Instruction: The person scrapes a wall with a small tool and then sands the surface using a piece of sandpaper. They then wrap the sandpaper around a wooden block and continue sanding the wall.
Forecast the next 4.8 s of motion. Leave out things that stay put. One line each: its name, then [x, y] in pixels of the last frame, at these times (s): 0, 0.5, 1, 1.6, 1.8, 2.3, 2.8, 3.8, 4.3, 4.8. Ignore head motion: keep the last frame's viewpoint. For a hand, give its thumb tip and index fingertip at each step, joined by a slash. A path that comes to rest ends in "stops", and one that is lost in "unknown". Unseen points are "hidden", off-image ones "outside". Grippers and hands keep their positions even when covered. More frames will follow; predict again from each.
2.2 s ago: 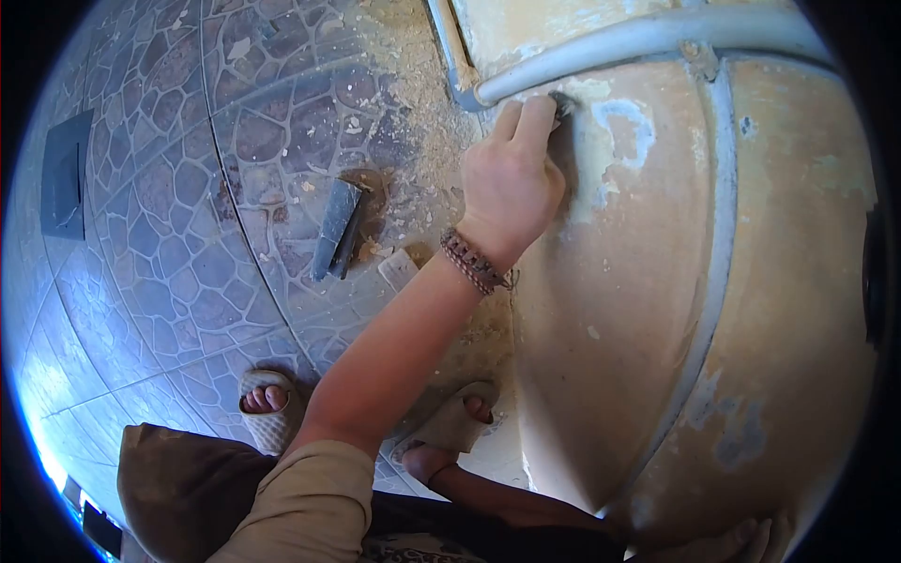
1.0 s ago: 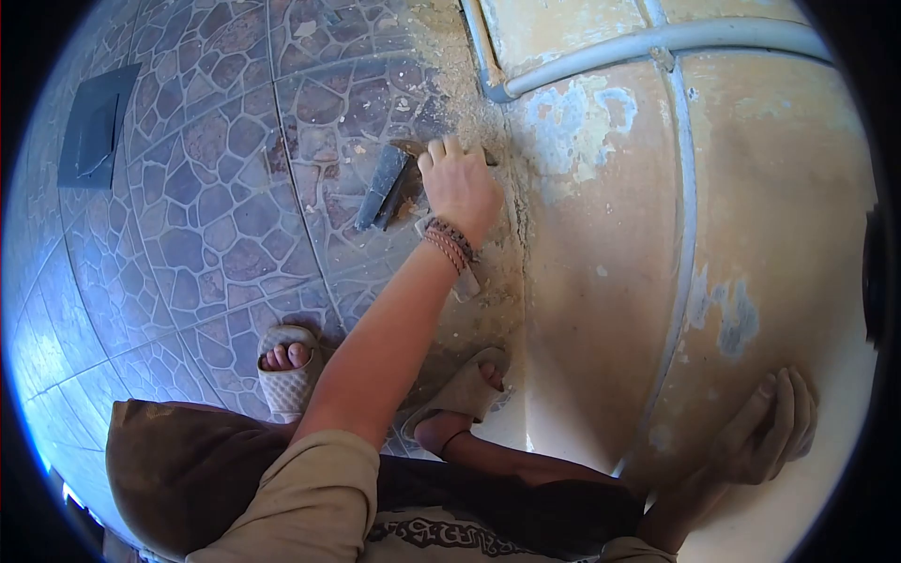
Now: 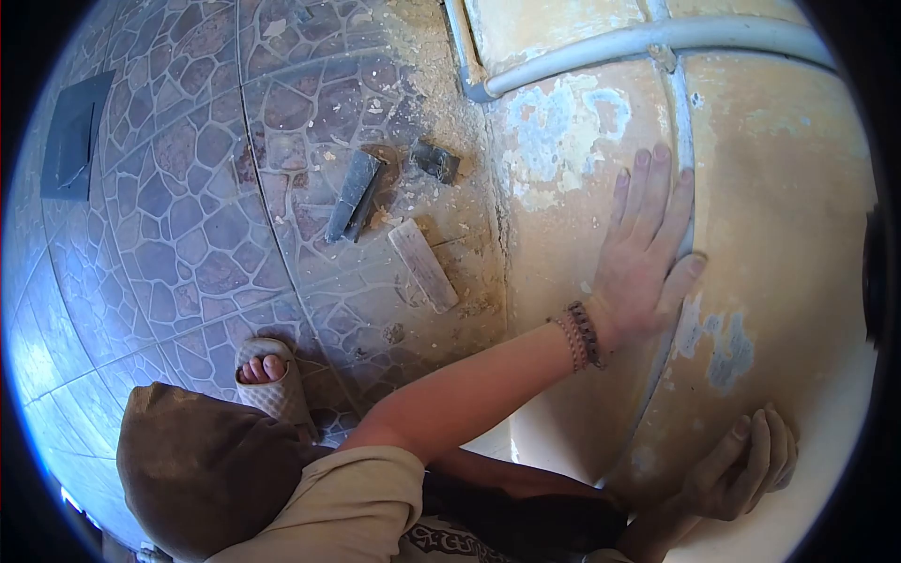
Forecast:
wooden block: [422, 265] [422, 265] [422, 265] [422, 265] [422, 265] hidden hidden [425, 246] [460, 214] [459, 211]
left hand: [696, 259]/[669, 162] [617, 262]/[576, 213] [590, 266]/[544, 231] [560, 177]/[513, 155] [582, 282]/[542, 236] [460, 263]/[420, 215] [435, 278]/[429, 229] [430, 268]/[405, 225] [473, 233]/[439, 190] [446, 217]/[417, 178]
right hand: [751, 423]/[765, 412] [750, 425]/[762, 412] [748, 422]/[760, 410] [603, 416]/[622, 383] [586, 394]/[604, 355] [585, 395]/[613, 344] [587, 332]/[634, 278] [599, 136]/[602, 134] [636, 299]/[644, 284] [678, 349]/[685, 337]

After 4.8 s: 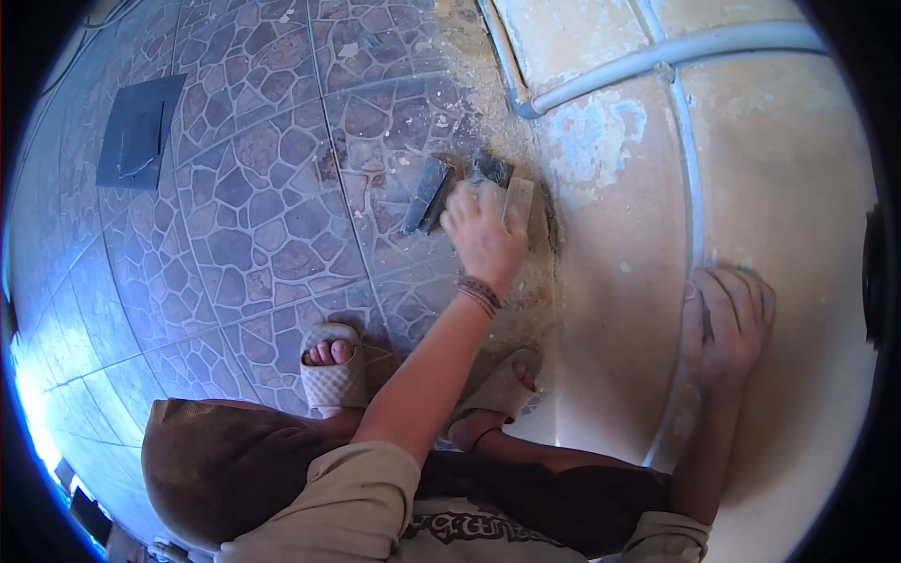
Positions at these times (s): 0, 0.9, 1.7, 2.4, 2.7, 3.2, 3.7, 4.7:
larger dark folded sandpaper: [428, 194] [563, 170] [487, 125] [442, 98] [493, 101] [502, 114] [573, 110] [575, 148]
wooden block: [518, 205] [504, 224] [499, 232] [547, 188] [563, 165] [555, 148] [546, 154] [540, 156]
left hand: [506, 211]/[483, 178] [569, 179]/[557, 160] [494, 144]/[495, 113] [452, 103]/[451, 73] [477, 96]/[507, 90] [474, 93]/[523, 104] [550, 130]/[558, 116] [553, 147]/[557, 116]
right hand: [700, 290]/[703, 276] [682, 317]/[690, 294] [526, 158]/[522, 156] [526, 262]/[531, 165] [529, 275]/[552, 146] [531, 202]/[580, 134] [516, 206]/[577, 145] [564, 181]/[586, 159]

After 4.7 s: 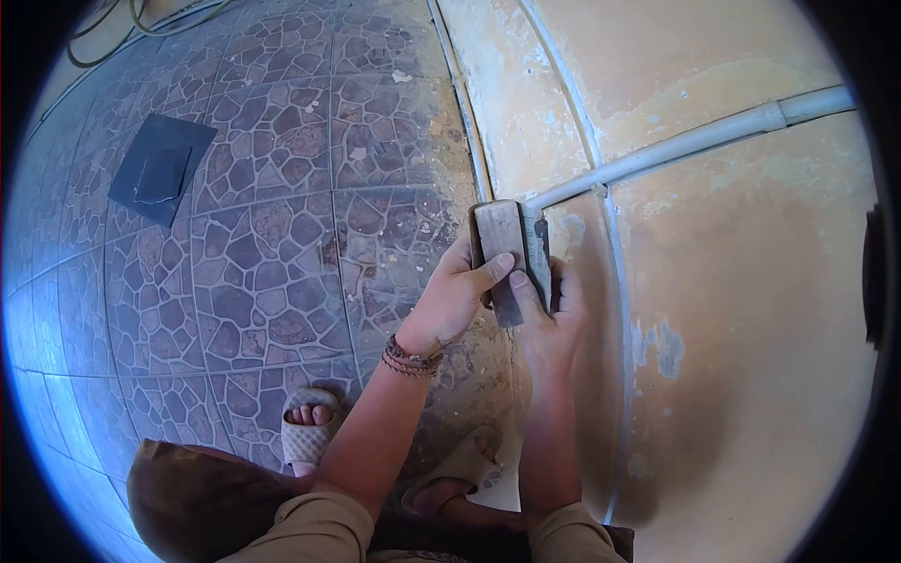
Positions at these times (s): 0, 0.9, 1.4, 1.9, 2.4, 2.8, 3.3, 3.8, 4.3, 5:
larger dark folded sandpaper: [527, 253] [509, 253] [497, 245] [484, 286] [511, 307] [524, 277] [537, 273] [527, 235] [553, 300] [534, 287]
wooden block: [503, 259] [499, 318] [502, 214] [517, 295] [526, 352] hidden hidden hidden hidden [561, 335]
left hand: [511, 253]/[515, 232] [502, 250]/[512, 233] [485, 244]/[494, 220] [480, 275]/[484, 269] [519, 308]/[513, 300] [532, 284]/[518, 269] [554, 293]/[533, 269] [554, 262]/[534, 233] [568, 315]/[546, 286] [549, 296]/[530, 276]
right hand: [517, 275]/[534, 261] [517, 282]/[527, 265] [482, 288]/[501, 253] [485, 317]/[501, 290] [513, 348]/[530, 320] [719, 372]/[737, 356] [757, 378]/[769, 373] [735, 351]/[741, 356] [754, 388]/[763, 381] [743, 374]/[751, 369]

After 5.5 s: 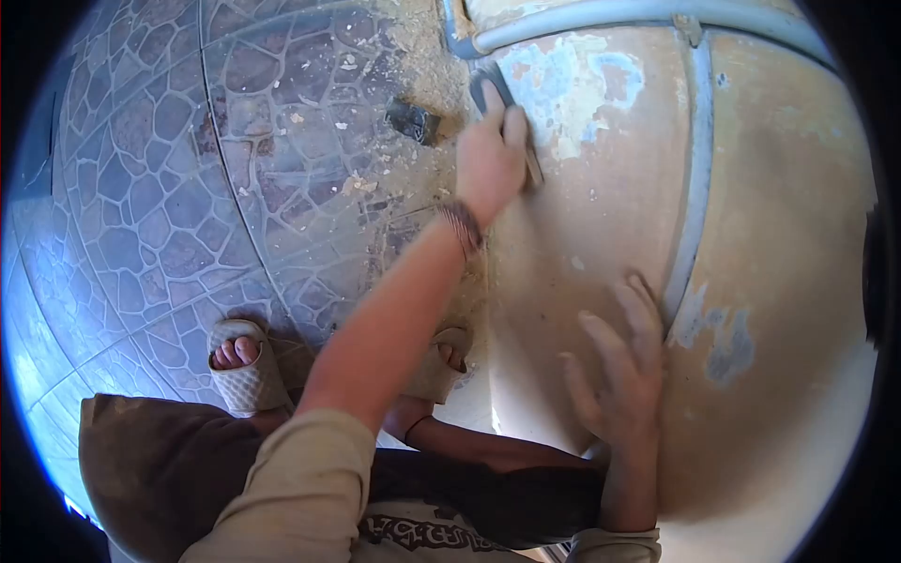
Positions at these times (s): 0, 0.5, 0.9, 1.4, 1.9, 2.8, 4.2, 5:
larger dark folded sandpaper: [491, 93] [529, 134] [523, 118] [487, 100] [515, 165] [516, 81] [517, 78] [551, 94]
wooden block: [534, 166] [559, 228] [559, 209] [525, 170] [549, 247] [572, 152] [519, 159] [566, 192]
left hand: [531, 134]/[500, 108] [552, 167]/[530, 128] [550, 146]/[535, 146] [520, 132]/[484, 99] [539, 188]/[520, 162] [546, 93]/[536, 108] [540, 94]/[520, 108] [571, 112]/[545, 123]
right hand: [578, 354]/[589, 316] [574, 359]/[588, 317] [572, 359]/[586, 318] [571, 362]/[588, 318] [575, 368]/[594, 319] [566, 375]/[589, 319] [569, 382]/[594, 323] [567, 383]/[593, 323]

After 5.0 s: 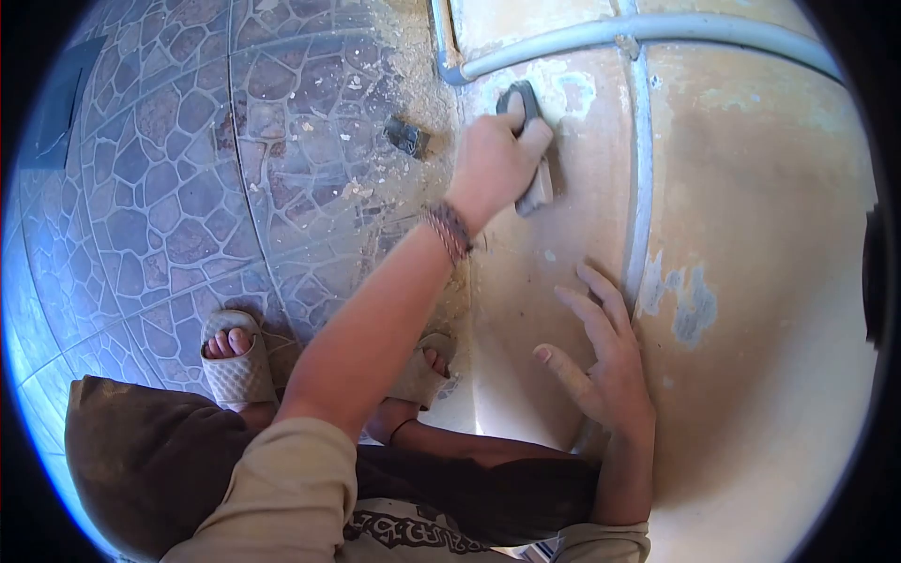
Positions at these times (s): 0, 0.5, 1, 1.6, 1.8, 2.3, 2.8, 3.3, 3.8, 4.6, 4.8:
larger dark folded sandpaper: [522, 110] [505, 92] [512, 104] [511, 116] [486, 98] [528, 129] [529, 100] [533, 123] [537, 109] [557, 124] [555, 120]
wooden block: [536, 190] [505, 167] [515, 189] [542, 187] [515, 161] [561, 214] [555, 187] [569, 209] [596, 185] [599, 184] [603, 172]
left hand: [538, 122]/[518, 135] [536, 120]/[510, 132] [540, 125]/[511, 114] [534, 128]/[520, 142] [511, 109]/[499, 128] [556, 145]/[534, 163] [566, 123]/[543, 138] [559, 147]/[535, 141] [570, 115]/[554, 142] [581, 171]/[546, 121] [572, 170]/[541, 114]
right hand: [546, 350]/[564, 292] [547, 352]/[565, 294] [548, 352]/[567, 291] [545, 359]/[567, 298] [542, 355]/[564, 296] [543, 352]/[564, 294] [539, 357]/[559, 301] [542, 358]/[565, 301] [544, 370]/[563, 316] unknown

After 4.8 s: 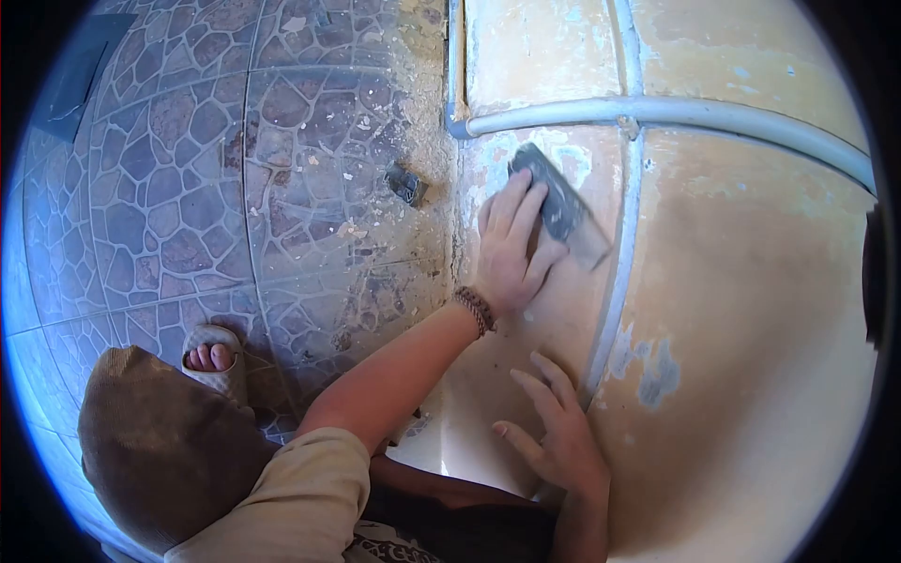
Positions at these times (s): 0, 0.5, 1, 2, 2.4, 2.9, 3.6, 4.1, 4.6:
larger dark folded sandpaper: [549, 190] [531, 155] [495, 148] [608, 155] [613, 164] [592, 167] [584, 185] [507, 148] [537, 165]
wooden block: [587, 243] [572, 154] [530, 144] [663, 158] [667, 168] [648, 181] [633, 201] [545, 146] [585, 173]
left hand: [558, 239]/[537, 184] [540, 174]/[519, 147] [502, 167]/[491, 141] [578, 176]/[584, 145] [597, 178]/[595, 147] [568, 175]/[571, 150] [560, 196]/[566, 175] [497, 167]/[497, 148] [521, 178]/[521, 158]
right hand: [501, 427]/[520, 376] [490, 424]/[506, 374] [491, 425]/[503, 375] [489, 422]/[506, 375] [489, 422]/[505, 377] [487, 417]/[501, 371] [488, 420]/[501, 373] [481, 422]/[493, 375] [478, 425]/[486, 378]

